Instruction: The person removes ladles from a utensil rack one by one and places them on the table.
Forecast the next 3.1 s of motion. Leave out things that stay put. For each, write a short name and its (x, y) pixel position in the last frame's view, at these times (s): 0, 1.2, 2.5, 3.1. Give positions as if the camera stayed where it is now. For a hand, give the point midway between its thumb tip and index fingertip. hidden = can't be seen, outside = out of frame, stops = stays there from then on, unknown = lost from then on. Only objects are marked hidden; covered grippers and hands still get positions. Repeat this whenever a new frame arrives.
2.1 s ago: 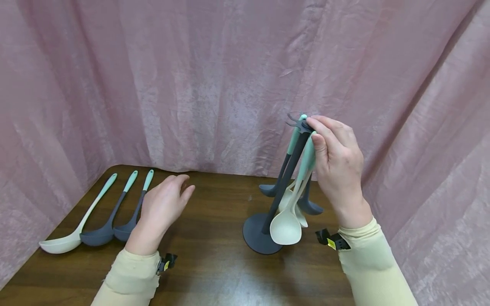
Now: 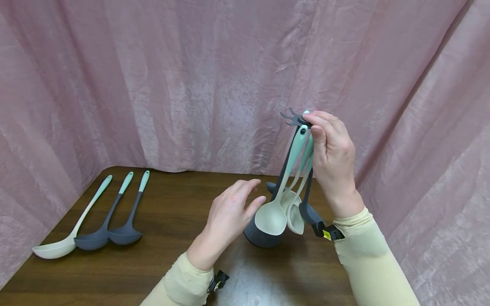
small white ladle with mint handle: (283, 184) (275, 180) (275, 180) (272, 178)

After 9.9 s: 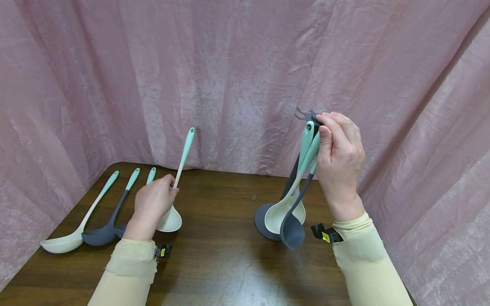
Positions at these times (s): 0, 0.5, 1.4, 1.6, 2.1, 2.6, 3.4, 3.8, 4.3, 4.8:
small white ladle with mint handle: (178, 179) (175, 185) (171, 190) (171, 192) (169, 196) (165, 199) (164, 204) stops
left hand: (175, 188) (172, 193) (169, 199) (168, 200) (166, 204) (163, 206) (162, 211) (161, 212) (162, 212) (161, 195)

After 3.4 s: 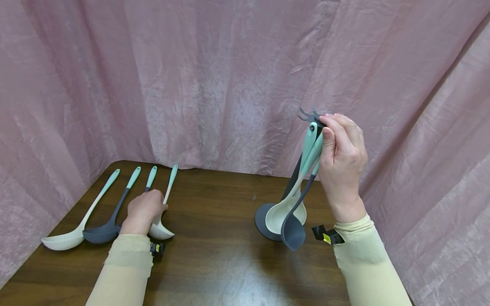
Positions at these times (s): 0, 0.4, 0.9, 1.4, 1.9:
left hand: (163, 209) (162, 210) (163, 210) (162, 194) (165, 181)

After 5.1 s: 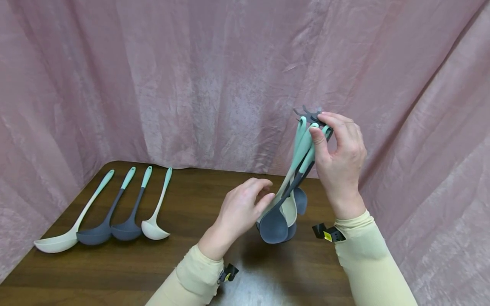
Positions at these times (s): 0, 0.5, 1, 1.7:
left hand: (271, 191) (280, 198) stops
right hand: (311, 121) (317, 122) (331, 118) (328, 117)

